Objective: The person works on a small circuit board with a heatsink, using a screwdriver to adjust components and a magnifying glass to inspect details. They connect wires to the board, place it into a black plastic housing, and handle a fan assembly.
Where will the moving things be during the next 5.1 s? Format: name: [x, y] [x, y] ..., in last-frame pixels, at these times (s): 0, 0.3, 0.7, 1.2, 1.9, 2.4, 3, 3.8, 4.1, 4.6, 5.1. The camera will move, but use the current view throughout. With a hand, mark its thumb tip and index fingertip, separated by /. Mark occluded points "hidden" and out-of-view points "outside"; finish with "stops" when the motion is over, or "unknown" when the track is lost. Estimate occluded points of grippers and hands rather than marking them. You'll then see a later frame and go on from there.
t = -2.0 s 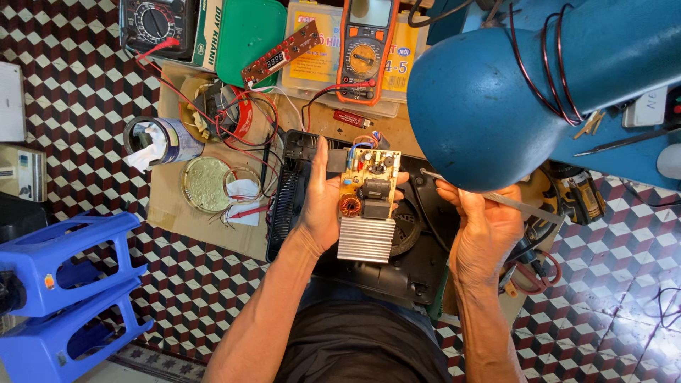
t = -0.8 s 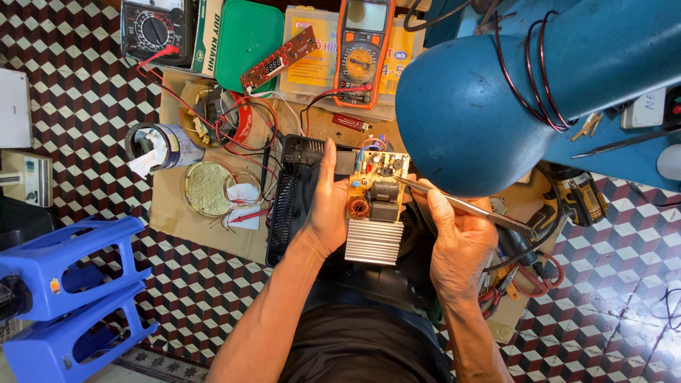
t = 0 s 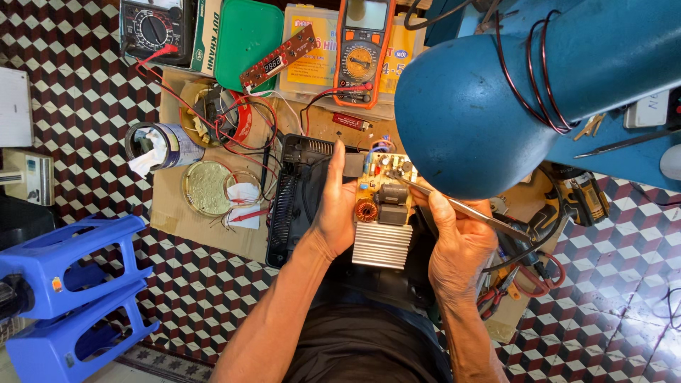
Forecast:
metal tweezers: [462, 206] [468, 210] [478, 211] [474, 214] [474, 219] [482, 219] [488, 218] [476, 212] [481, 206] [484, 209] [502, 218]
left hand: [334, 148]/[399, 172] [346, 148]/[410, 176] [349, 145]/[415, 174] [354, 145]/[414, 172] [349, 139]/[410, 180] [359, 136]/[415, 166] [363, 135]/[417, 159] [377, 140]/[420, 143] [374, 140]/[395, 141] [381, 133]/[416, 136] [348, 140]/[415, 178]
right hand: [436, 196]/[441, 181] [443, 198]/[447, 186] [448, 203]/[450, 193] [445, 202]/[443, 192] [442, 206]/[437, 193] [449, 207]/[443, 195] [452, 203]/[452, 193] [441, 196]/[443, 181] [449, 193]/[447, 176] [454, 202]/[455, 197] [468, 201]/[474, 195]

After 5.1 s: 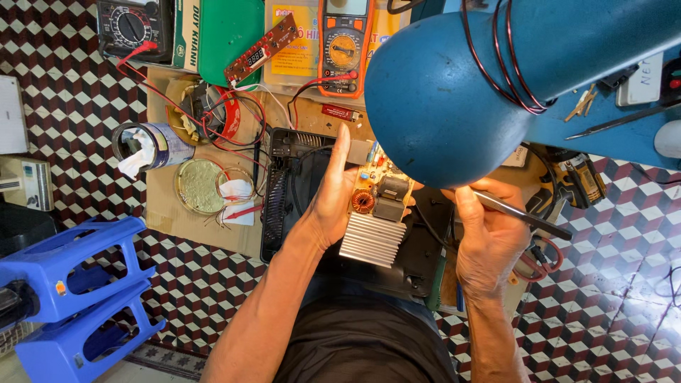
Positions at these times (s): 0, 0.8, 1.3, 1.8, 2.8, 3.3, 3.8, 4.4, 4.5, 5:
metal tweezers: [500, 205] [474, 207] [471, 207] [476, 208] [484, 210] [479, 208] [473, 210] [483, 208] stops
left hand: [338, 130]/[410, 167] [328, 131]/[408, 163] [336, 135]/[400, 151] [338, 136]/[402, 153] [339, 133]/[403, 152] [340, 134]/[403, 151] [350, 137]/[413, 157] [339, 137]/[408, 166] [340, 136]/[408, 172] [348, 136]/[405, 146]
right hand: [465, 189]/[471, 182] [439, 192]/[444, 188] [438, 194]/[445, 188] [440, 194]/[445, 189] [451, 197]/[454, 191] [444, 195]/[447, 188] [436, 200]/[439, 193] [447, 200]/[451, 190] [449, 197]/[453, 188] [443, 197]/[450, 188]

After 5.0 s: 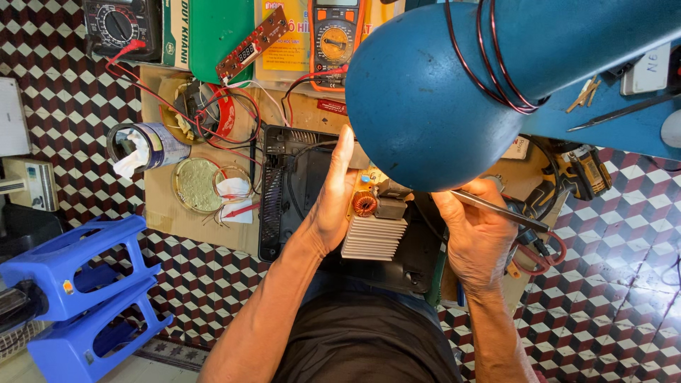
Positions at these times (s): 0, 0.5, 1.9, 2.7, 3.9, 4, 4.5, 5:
circuit board with silver heatsink: [378, 209] [383, 204] [390, 202] [384, 201] [380, 202] [382, 202] [384, 200] [388, 198]
metal tweezers: [481, 203] [464, 191] [471, 186] [484, 184] [495, 184] [495, 186] [482, 191] [476, 192]
left hand: [341, 133]/[401, 142] [341, 141]/[398, 138] [339, 144]/[398, 138] [343, 146]/[401, 137] [336, 142]/[405, 145] [332, 136]/[405, 146] [367, 159]/[391, 162] [378, 163]/[397, 168]
right hand: [440, 193]/[446, 183] [418, 179]/[418, 171] [418, 169]/[419, 169] [419, 170]/[417, 172] [424, 170]/[420, 160] [427, 172]/[423, 161] [433, 177]/[442, 170] [428, 177]/[435, 178]

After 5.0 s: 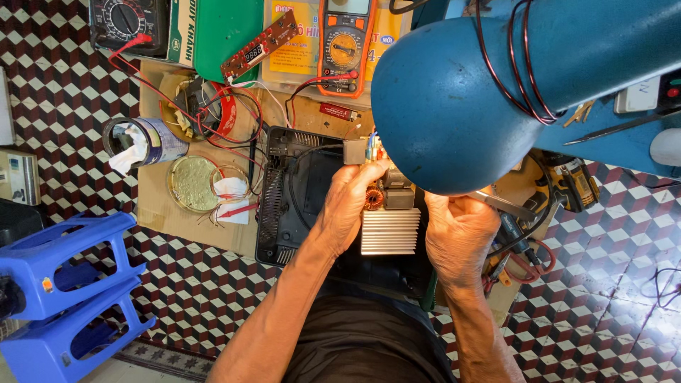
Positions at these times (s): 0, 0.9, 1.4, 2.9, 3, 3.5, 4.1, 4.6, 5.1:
circuit board with silver heatsink: [390, 200] [390, 202] [393, 204] [369, 256] [363, 253] [347, 237] [320, 211] [307, 218] [307, 218]
metal tweezers: [479, 196] [480, 202] [485, 198] [442, 251] [438, 250] [402, 265] [425, 291] stops
long red and green display circuit board with ribbon cable: [261, 47] [261, 47] [261, 47] [261, 47] [261, 47] [261, 47] [261, 47] [264, 24] [271, 37]
left hand: [382, 165]/[400, 170] [379, 164]/[395, 167] [382, 169]/[398, 173] [344, 191]/[376, 194] [348, 199]/[373, 198] [346, 224]/[353, 194] [330, 208]/[324, 180] [259, 54]/[231, 6] [273, 53]/[258, 29]
right hand: [432, 180]/[438, 182] [438, 183]/[446, 171] [441, 181]/[447, 177] [416, 239]/[404, 245] [410, 238]/[398, 244] [385, 262]/[375, 258] [410, 282]/[400, 277] [416, 287]/[418, 278] [409, 286]/[411, 279]

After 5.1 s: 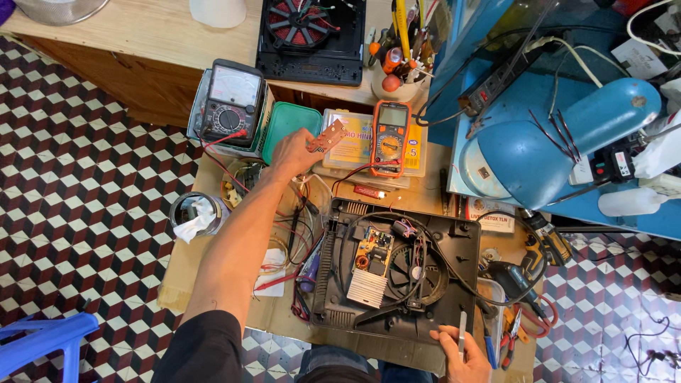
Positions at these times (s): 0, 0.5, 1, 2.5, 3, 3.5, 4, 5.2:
metal tweezers: [462, 338] [460, 328] [447, 293] [469, 257] [501, 261] [500, 249] [495, 249] [525, 234]
long red and green display circuit board with ribbon cable: [321, 145] [312, 129] [384, 244] [438, 247] [470, 234] [476, 219] [475, 216] [457, 216]
left hand: [323, 154]/[311, 140] [309, 132]/[306, 121] [385, 253]/[385, 237] [384, 260]/[374, 249] [427, 237]/[432, 226] [431, 214]/[438, 201] [434, 207]/[439, 195] [419, 209]/[417, 200]
right hand: [444, 333]/[442, 328] [439, 319]/[432, 313] [426, 294]/[428, 273] [454, 235]/[457, 246] [498, 235]/[496, 239] [500, 224]/[499, 227] [496, 221]/[495, 221] [511, 223]/[501, 223]

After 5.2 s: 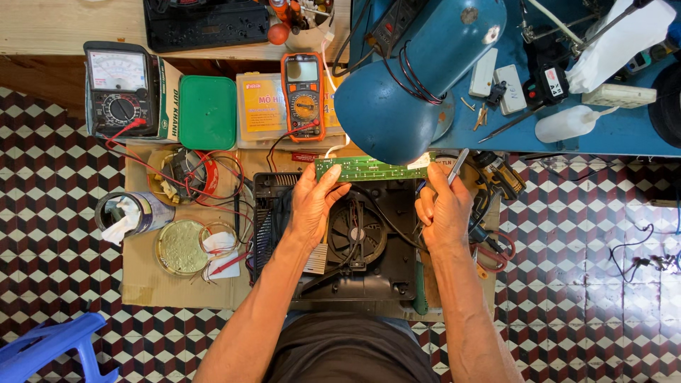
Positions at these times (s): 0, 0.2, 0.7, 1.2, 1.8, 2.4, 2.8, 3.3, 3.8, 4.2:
metal tweezers: [452, 176] [452, 176] [449, 177] [442, 178] [425, 215] [415, 203] hidden hidden hidden hidden
long red and green display circuit board with ribbon cable: [376, 169] [374, 170] [372, 171] [369, 172] [360, 187] [328, 189] [343, 146] [310, 137] stops
left hand: [335, 169]/[336, 158] [334, 170]/[335, 161] [329, 171]/[332, 162] [327, 172]/[330, 161] [327, 179]/[327, 161] [339, 166]/[343, 149] [354, 123]/[359, 116] [324, 157]/[319, 149] [340, 144]/[350, 141] [343, 144]/[351, 141]
right hand: [435, 167]/[429, 168] [434, 169]/[428, 168] [434, 168]/[424, 168] [416, 176]/[417, 165] [401, 212]/[404, 203] [394, 200]/[388, 201] [376, 139]/[371, 139] [373, 142]/[367, 146] [376, 140]/[370, 143] [370, 143]/[371, 145]

